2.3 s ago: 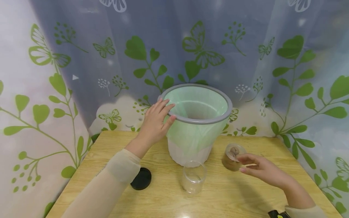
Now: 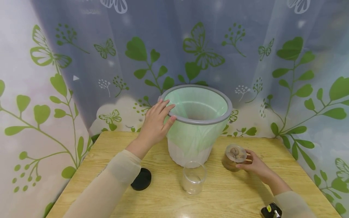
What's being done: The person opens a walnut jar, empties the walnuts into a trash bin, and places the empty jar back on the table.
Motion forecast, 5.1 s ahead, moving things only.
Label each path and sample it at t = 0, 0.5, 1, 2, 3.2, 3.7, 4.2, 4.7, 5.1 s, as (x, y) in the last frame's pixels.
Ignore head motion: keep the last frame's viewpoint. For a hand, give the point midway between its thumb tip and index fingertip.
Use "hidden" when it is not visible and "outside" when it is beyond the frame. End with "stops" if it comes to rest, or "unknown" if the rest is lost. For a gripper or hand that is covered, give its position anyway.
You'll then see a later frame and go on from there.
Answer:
clear plastic jar of walnuts: (233, 159) (234, 159) (234, 159) (237, 160) (243, 158) (244, 157) (243, 157) (240, 157) (237, 157)
clear plastic jar lid: (236, 153) (236, 153) (237, 154) (240, 154) (245, 150) (246, 150) (245, 149) (242, 149) (238, 149)

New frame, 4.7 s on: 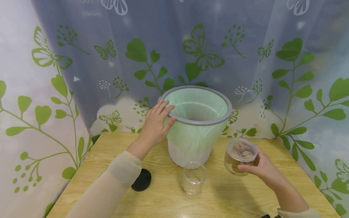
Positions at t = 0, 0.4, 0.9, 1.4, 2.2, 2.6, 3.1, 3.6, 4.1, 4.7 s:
clear plastic jar of walnuts: (240, 157) (236, 157) (234, 157) (231, 158) (227, 157) (224, 158) (220, 158) (217, 159) (215, 159) (212, 159)
clear plastic jar lid: (242, 150) (238, 150) (236, 150) (233, 151) (228, 150) (224, 151) (220, 152) (217, 152) (214, 153) (209, 155)
right hand: (236, 150) (233, 150) (231, 151) (229, 151) (224, 150) (221, 151) (217, 152) (214, 153) (212, 154) (210, 155)

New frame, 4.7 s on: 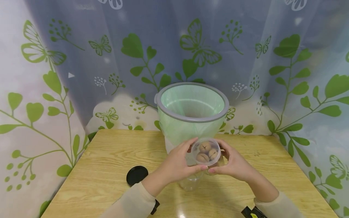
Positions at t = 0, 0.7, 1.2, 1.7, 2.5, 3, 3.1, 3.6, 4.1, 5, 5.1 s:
clear plastic jar of walnuts: (208, 156) (205, 157) (203, 155) stops
clear plastic jar lid: (206, 152) (199, 153) (195, 151) (195, 150) (193, 150) (193, 152) (193, 152) (193, 153) (193, 152) stops
left hand: (201, 149) (198, 150) (195, 149) (194, 149) (192, 149) (192, 150) (193, 150) (193, 150) (194, 150) (194, 146) (194, 146)

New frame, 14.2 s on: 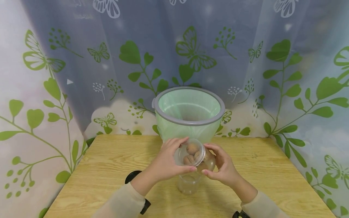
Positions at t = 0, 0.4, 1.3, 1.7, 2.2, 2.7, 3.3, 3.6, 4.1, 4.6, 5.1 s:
clear plastic jar lid: (191, 153) (191, 152) (191, 153) (191, 153) (190, 153) (185, 152) (177, 151) (175, 153) (172, 155) (167, 156) (165, 160)
left hand: (192, 150) (192, 150) (191, 150) (192, 150) (192, 151) (188, 149) (181, 150) (179, 150) (175, 152) (171, 151) (170, 156)

